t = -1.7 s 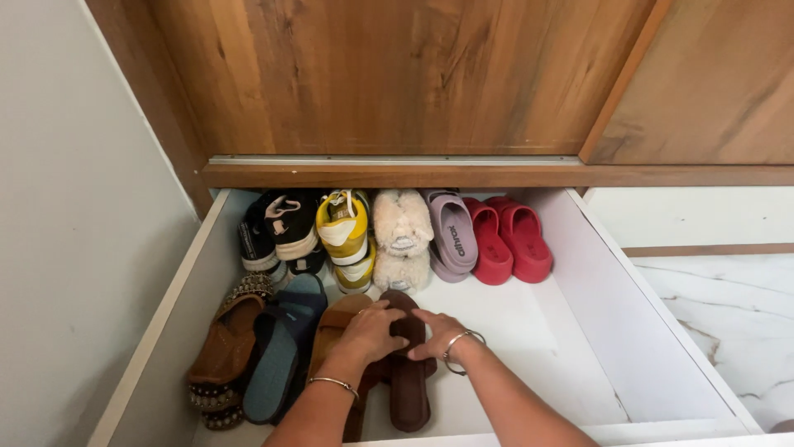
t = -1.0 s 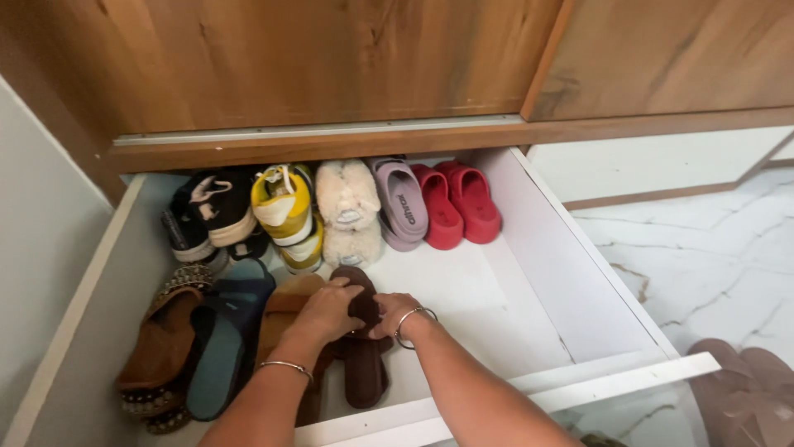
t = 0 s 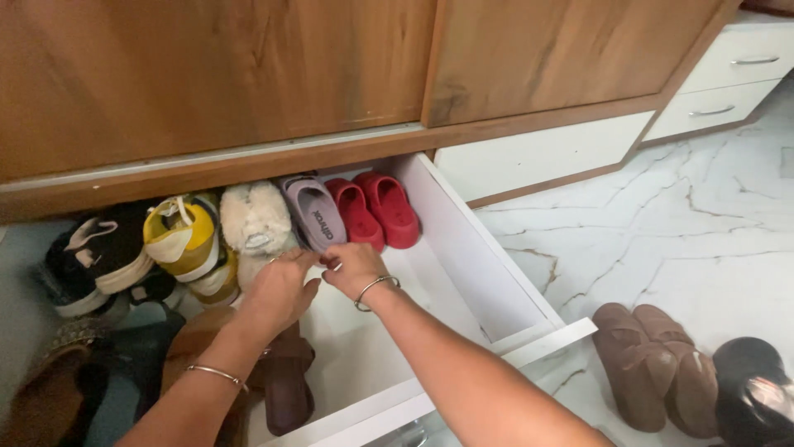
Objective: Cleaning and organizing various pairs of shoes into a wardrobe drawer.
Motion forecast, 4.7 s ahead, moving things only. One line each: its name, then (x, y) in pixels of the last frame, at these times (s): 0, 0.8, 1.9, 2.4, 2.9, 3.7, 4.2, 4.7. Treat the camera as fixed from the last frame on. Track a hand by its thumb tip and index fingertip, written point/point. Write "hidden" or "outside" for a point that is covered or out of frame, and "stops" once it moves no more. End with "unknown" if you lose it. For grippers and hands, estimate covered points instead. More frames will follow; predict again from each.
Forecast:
black sneaker with red lining: hidden outside outside outside (747, 327) (711, 332) (743, 282) (492, 254)
black sneaker with red lining: hidden outside outside outside outside (770, 441) outside (619, 265)
left hand: (314, 283)/(315, 260) (709, 326)/(702, 280) (778, 399)/(780, 380) outside (692, 396)/(702, 340) (657, 382)/(658, 329) (663, 317)/(645, 261) (467, 290)/(450, 227)
right hand: (326, 274)/(324, 260) (722, 309)/(709, 291) outside outside (776, 366)/(779, 349) (692, 378)/(699, 378) (709, 286)/(733, 260) (530, 294)/(536, 264)

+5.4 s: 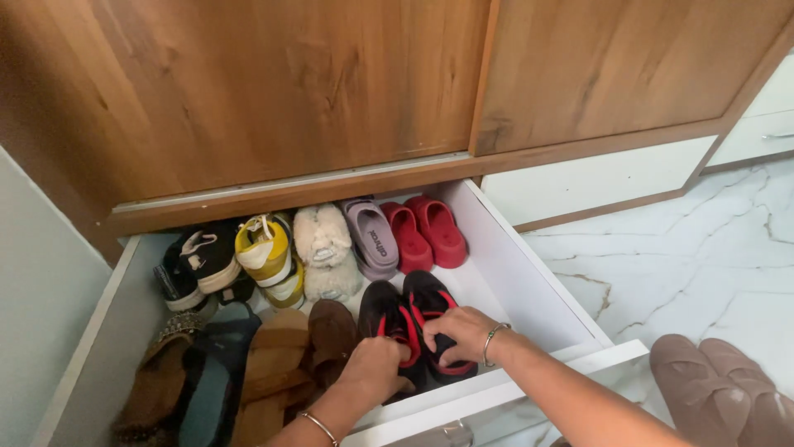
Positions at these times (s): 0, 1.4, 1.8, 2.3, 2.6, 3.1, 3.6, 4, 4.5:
black sneaker with red lining: (388, 333) (383, 349) (381, 348) (374, 348) (367, 348) (373, 345) stops
black sneaker with red lining: (438, 323) (420, 334) (422, 334) (408, 332) (402, 337) (419, 319) stops
left hand: (410, 390)/(399, 368) (394, 336)/(389, 294) (378, 335)/(396, 314) (393, 321)/(401, 295) (389, 337)/(388, 333) (505, 284)/(514, 255) (734, 358)/(756, 319) (774, 410)/outside (760, 411)/(773, 379)
right hand: (441, 363)/(435, 343) (404, 299)/(420, 284) (410, 316)/(412, 315) (411, 306)/(418, 303) (407, 322)/(410, 327) (511, 274)/(513, 255) (784, 343)/(757, 328) outside outside

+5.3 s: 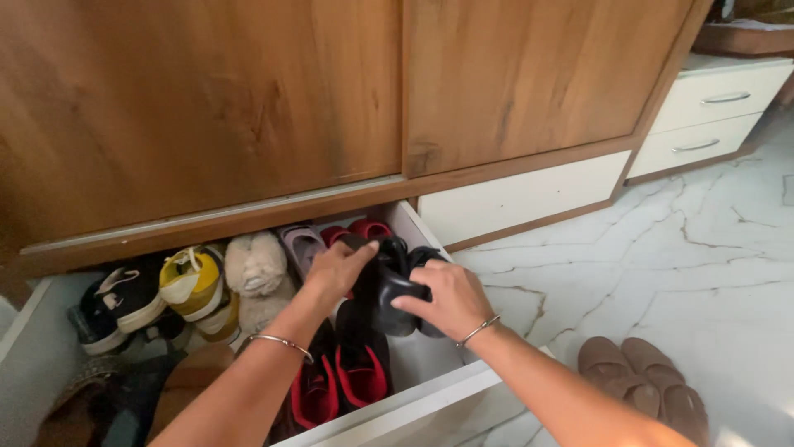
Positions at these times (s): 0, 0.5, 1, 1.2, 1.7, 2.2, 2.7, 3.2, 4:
black lace-up shoe: (393, 288) (391, 327) (394, 326) (417, 290) (427, 322) (431, 328) (426, 331) (421, 325) (432, 325)
black lace-up shoe: (429, 288) (405, 331) (387, 350) (387, 350) (387, 350) (387, 350) (387, 350) (387, 350) hidden
left hand: (375, 245)/(356, 262) (409, 327)/(395, 312) (376, 369)/(373, 338) (365, 367)/(379, 343) (367, 355)/(367, 351) (423, 340)/(417, 311) (414, 326)/(411, 309) (415, 320)/(403, 309) (343, 313)/(349, 306)
right hand: (399, 300)/(422, 287) (412, 352)/(421, 340) (423, 353)/(427, 345) (429, 324)/(437, 316) (457, 357)/(466, 346) (441, 348)/(447, 340) (420, 335)/(419, 300) (416, 340)/(419, 298) (372, 350)/(368, 315)

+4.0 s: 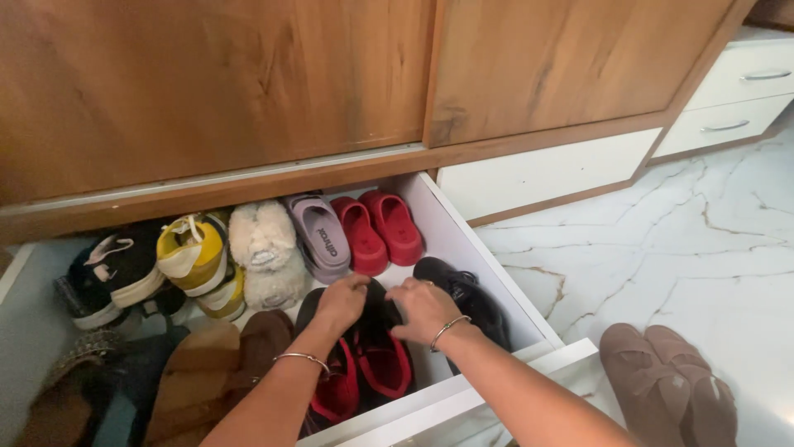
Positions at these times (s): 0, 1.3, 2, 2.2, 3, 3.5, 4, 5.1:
black sneaker with red lining: (329, 363) (331, 361) (349, 356) (351, 360) (338, 301) stops
black sneaker with red lining: (381, 345) (401, 335) (399, 336) (399, 339) (377, 307) stops
pair of taupe cross-strap sandals: (667, 385) (667, 385) (667, 385) (667, 385) (667, 385) (659, 367) (654, 233) (270, 280)
left hand: (360, 287)/(366, 280) (325, 350)/(323, 316) (337, 342)/(326, 329) (351, 303)/(338, 296) (654, 355)/(658, 352) (628, 347)/(634, 329) (595, 255)/(608, 215) (202, 280)/(220, 277)
right hand: (398, 328)/(393, 291) (411, 355)/(397, 306) (392, 322)/(371, 308) (395, 322)/(377, 300) (674, 352)/(681, 338) (657, 358)/(655, 349) (647, 215)/(654, 203) (279, 239)/(276, 225)

